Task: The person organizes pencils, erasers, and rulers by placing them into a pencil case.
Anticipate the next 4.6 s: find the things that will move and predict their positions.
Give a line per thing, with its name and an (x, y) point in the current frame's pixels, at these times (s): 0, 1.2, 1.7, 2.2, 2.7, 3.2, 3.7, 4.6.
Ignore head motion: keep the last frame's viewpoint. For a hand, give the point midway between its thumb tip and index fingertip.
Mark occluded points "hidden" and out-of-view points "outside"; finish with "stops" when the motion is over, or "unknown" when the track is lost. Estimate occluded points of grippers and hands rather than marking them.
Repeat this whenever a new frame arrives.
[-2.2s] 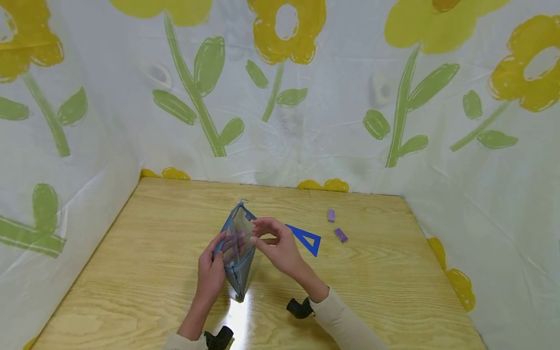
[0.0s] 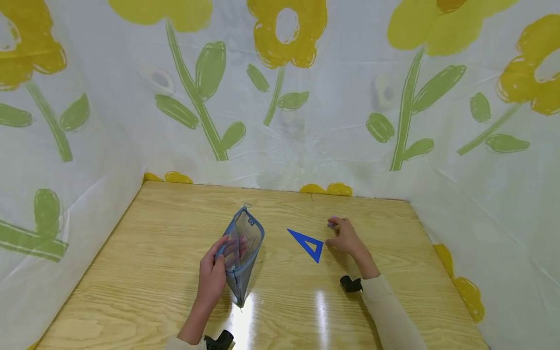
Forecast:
darker purple eraser: hidden (340, 241) (341, 242) (340, 239) (336, 237) (330, 236) (317, 236) (289, 233)
right hand: (326, 233) (338, 244) (341, 246) (341, 244) (335, 240) (329, 239) (314, 239) (288, 236)

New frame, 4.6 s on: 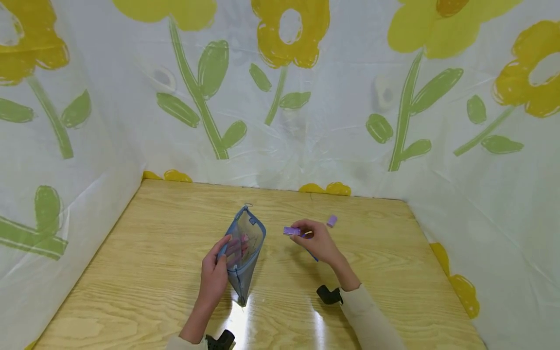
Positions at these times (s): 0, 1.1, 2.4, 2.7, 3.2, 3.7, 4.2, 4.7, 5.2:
darker purple eraser: (291, 231) (261, 225) (245, 242) (244, 242) (244, 242) stops
right hand: (289, 234) (259, 229) (262, 231) (275, 234) (307, 231) (330, 227) (342, 223) (334, 228) (331, 225)

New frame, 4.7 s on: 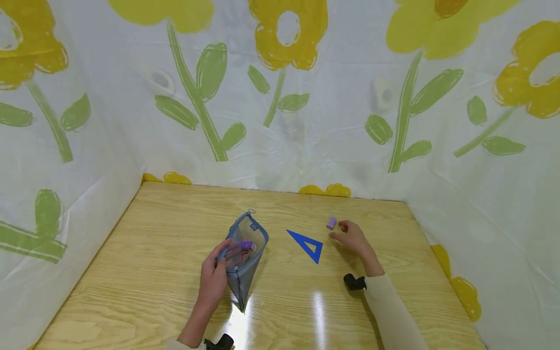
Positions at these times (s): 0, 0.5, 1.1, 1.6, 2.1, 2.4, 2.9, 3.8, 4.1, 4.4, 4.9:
blue mesh pencil case: (244, 261) (245, 260) (243, 260) (243, 260) (243, 260) (245, 261) (244, 261) (232, 261) stops
light purple eraser: (332, 223) (331, 223) (327, 225) (323, 222) (321, 218) (318, 219) (306, 223) (278, 235) (270, 235) stops
left hand: (223, 249) (225, 248) (224, 248) (223, 249) (224, 249) (225, 248) (225, 248) (209, 256) stops
right hand: (334, 229) (331, 226) (327, 229) (324, 224) (321, 222) (318, 222) (306, 226) (279, 237) (271, 238) (268, 238) (267, 239)

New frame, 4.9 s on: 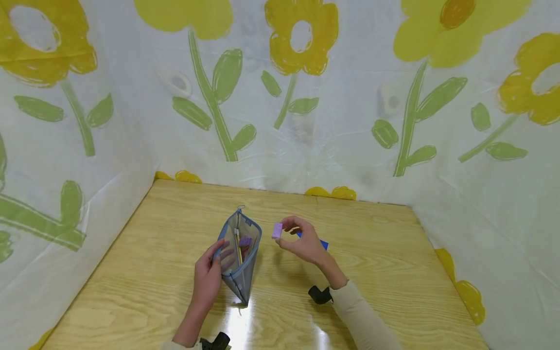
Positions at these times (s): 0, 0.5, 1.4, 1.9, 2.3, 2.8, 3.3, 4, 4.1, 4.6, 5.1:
light purple eraser: (277, 230) (275, 231) (264, 228) (255, 231) (254, 240) hidden hidden hidden hidden hidden hidden
right hand: (276, 235) (273, 235) (263, 232) (254, 235) (253, 242) (255, 241) (270, 230) (289, 233) (291, 233) (299, 231) (299, 238)

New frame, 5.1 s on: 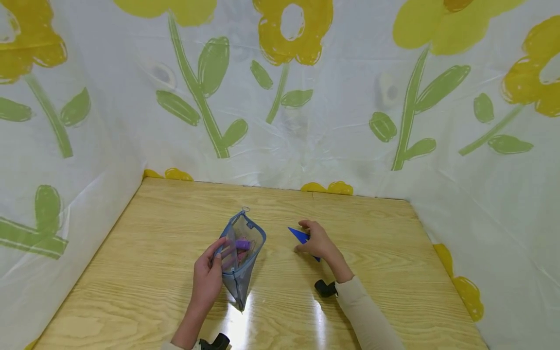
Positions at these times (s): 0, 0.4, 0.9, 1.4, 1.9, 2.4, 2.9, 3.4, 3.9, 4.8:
blue triangle ruler: (303, 238) (305, 240) (304, 242) (302, 252) (297, 258) (301, 268) (295, 278) (281, 279) (263, 274) (239, 263)
right hand: (294, 237) (295, 237) (304, 245) (302, 251) (300, 254) (299, 252) (296, 245) (287, 238) (280, 224) (257, 216)

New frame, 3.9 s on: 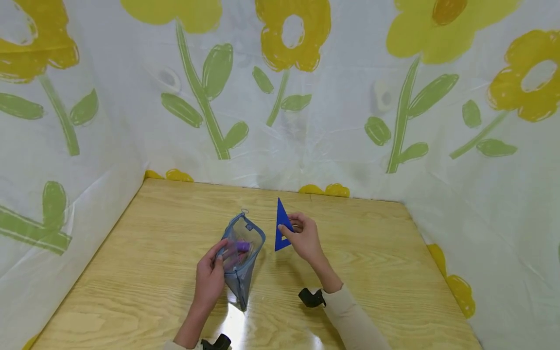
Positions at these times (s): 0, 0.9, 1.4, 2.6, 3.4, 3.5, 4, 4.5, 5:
blue triangle ruler: (283, 227) (261, 221) (250, 234) (249, 241) (246, 242) (246, 244) (243, 243) (232, 254) (234, 257)
right hand: (280, 223) (257, 214) (247, 228) (247, 235) (249, 236) (250, 235) (270, 233) (278, 233) (270, 233)

